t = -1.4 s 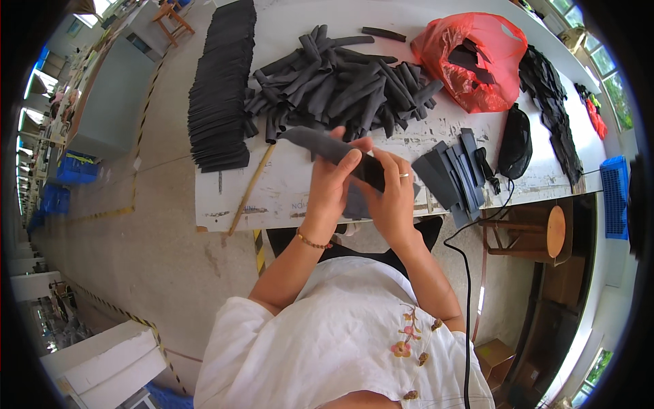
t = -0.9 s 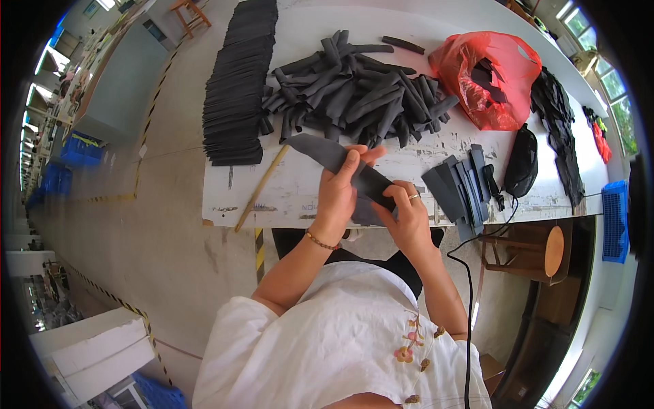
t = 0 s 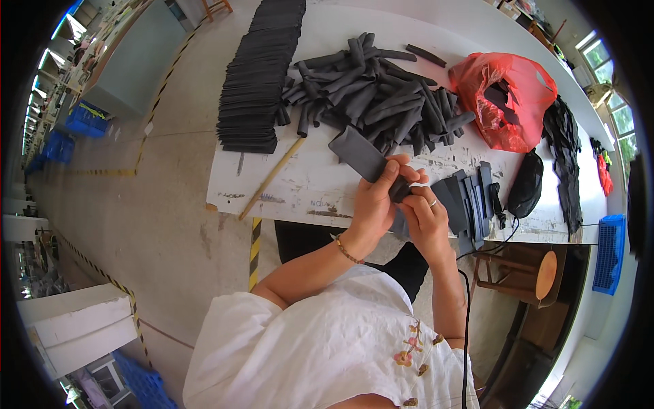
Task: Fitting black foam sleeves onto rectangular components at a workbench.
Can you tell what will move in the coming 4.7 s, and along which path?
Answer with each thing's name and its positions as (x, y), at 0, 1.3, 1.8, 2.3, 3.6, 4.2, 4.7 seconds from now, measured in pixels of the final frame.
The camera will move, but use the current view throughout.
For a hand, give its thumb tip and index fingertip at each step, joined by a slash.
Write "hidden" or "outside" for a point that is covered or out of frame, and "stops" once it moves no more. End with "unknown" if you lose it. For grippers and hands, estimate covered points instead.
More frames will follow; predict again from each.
black foam sleeve: (368, 161) (366, 170) (363, 167) (368, 166) (399, 201) stops
black foam sleeve: hidden hidden hidden hidden (352, 138) (351, 135) (376, 142)
left hand: (390, 162)/(403, 158) (355, 135)/(365, 144) (346, 136)/(355, 140) (337, 130)/(349, 130) (343, 153)/(340, 149) (350, 130)/(346, 139) (371, 147)/(373, 144)
right hand: (401, 204)/(408, 200) (393, 208)/(400, 205) (390, 199)/(398, 192) (403, 175)/(397, 180) (439, 209)/(446, 206) (441, 206)/(448, 201) (456, 213)/(460, 205)

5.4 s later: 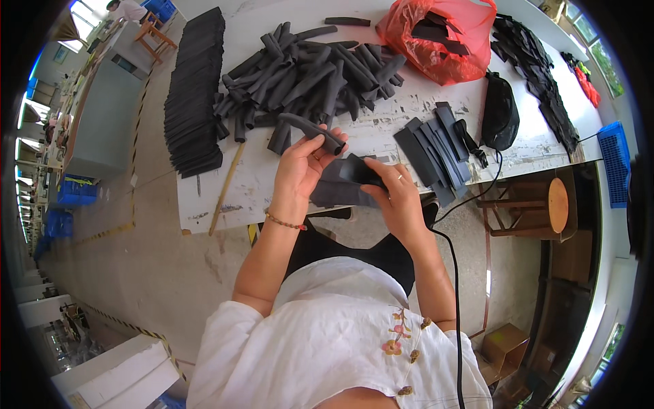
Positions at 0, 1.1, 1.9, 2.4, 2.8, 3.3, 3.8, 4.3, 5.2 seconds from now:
black foam sleeve: (311, 131) (325, 145) (329, 139) (310, 144) (324, 148) (319, 152) (332, 160) (346, 159) (347, 171)
dark rectangular insert strip: (360, 172) (376, 173) (379, 171) (360, 170) hidden hidden hidden hidden hidden
left hand: (319, 135)/(327, 129) (368, 143)/(365, 129) (371, 141)/(374, 151) (337, 135)/(345, 136) (322, 130)/(338, 126) (309, 134)/(326, 128) (304, 137)/(313, 130) (320, 137)/(319, 132) (277, 118)/(273, 118)
right hand: (367, 188)/(371, 165) (373, 183)/(384, 161) (384, 187)/(391, 177) (366, 188)/(369, 179) (370, 177)/(371, 172) (357, 175)/(361, 167) (366, 168)/(372, 165) (380, 159)/(380, 160) (409, 158)/(418, 148)

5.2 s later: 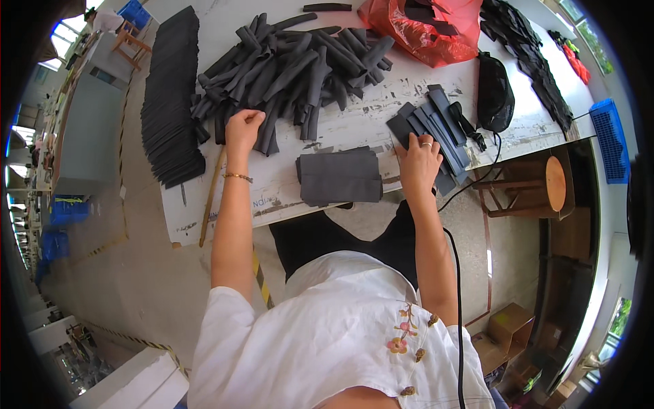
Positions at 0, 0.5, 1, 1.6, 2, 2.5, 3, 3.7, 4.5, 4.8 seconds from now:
black foam sleeve: (269, 125) (263, 141) (276, 141) (288, 143) (291, 142) (296, 145) (288, 144) (286, 153) (300, 160) (297, 159)
dark rectangular insert strip: (403, 133) (402, 138) (387, 138) (337, 161) (339, 161) (344, 159) (350, 163) hidden hidden hidden
left hand: (262, 114)/(257, 113) (258, 137)/(258, 133) (278, 129)/(286, 128) (294, 128)/(297, 125) (298, 132)/(297, 126) (299, 132)/(305, 122) (308, 141)/(300, 122) (324, 147)/(340, 140) (318, 146)/(333, 136) (304, 143)/(324, 127)
right hand: (406, 147)/(415, 136) (405, 154)/(408, 152) (387, 162)/(399, 150) (357, 173)/(354, 156) (361, 172)/(355, 157) (371, 170)/(360, 152) (351, 172)/(351, 148) (350, 188)/(351, 176) (351, 180)/(354, 173) (341, 172)/(348, 167)

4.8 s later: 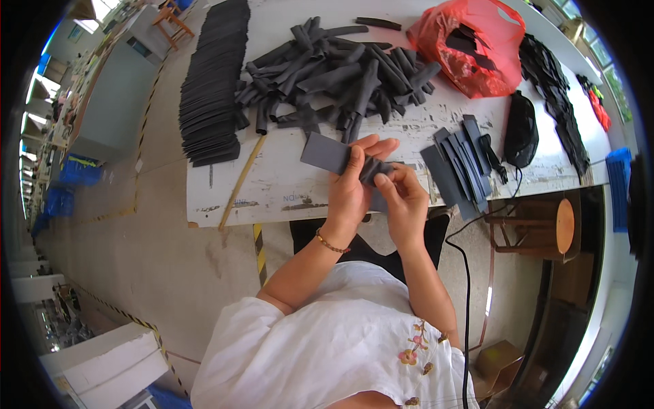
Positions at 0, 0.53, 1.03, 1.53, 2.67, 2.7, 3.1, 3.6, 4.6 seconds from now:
black foam sleeve: (342, 160) (358, 176) (375, 187) (373, 196) (373, 196) (373, 196) (373, 196) hidden hidden
black foam sleeve: hidden hidden (315, 136) (310, 132) (314, 130) (314, 130) (311, 120) (308, 134) (298, 138)
dark rectangular insert strip: hidden (438, 170) (438, 170) (433, 163) (457, 161) (456, 165) (409, 168) (353, 196) (376, 189)
left hand: (351, 146)/(371, 135) (324, 152)/(330, 148) (348, 166)/(345, 166) (314, 129)/(300, 135) (302, 122)/(303, 118) (291, 119)/(291, 115) (315, 122)/(303, 118) (311, 133)/(319, 133) (310, 138)/(314, 130)
right hand: (378, 181)/(384, 177) (394, 189)/(399, 185) (408, 193)/(407, 192) (435, 171)/(445, 167) (447, 170)/(462, 167) (444, 172)/(460, 169) (404, 185)/(417, 177) (355, 215)/(364, 181) (372, 207)/(385, 175)

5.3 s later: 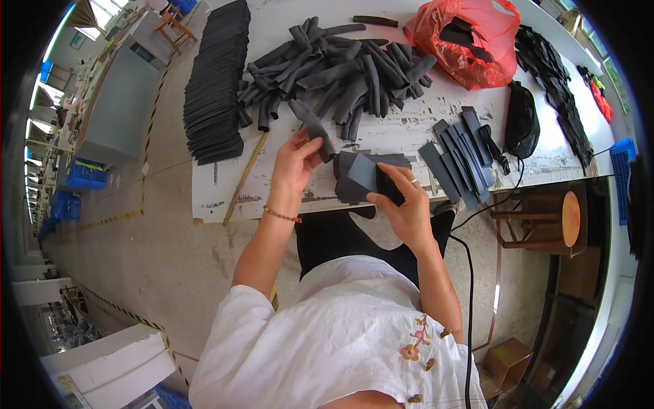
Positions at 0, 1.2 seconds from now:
dark rectangular insert strip: (374, 178) (355, 172)
left hand: (318, 140)/(319, 129) (339, 138)/(348, 132)
right hand: (371, 198)/(382, 166) (356, 188)/(367, 159)

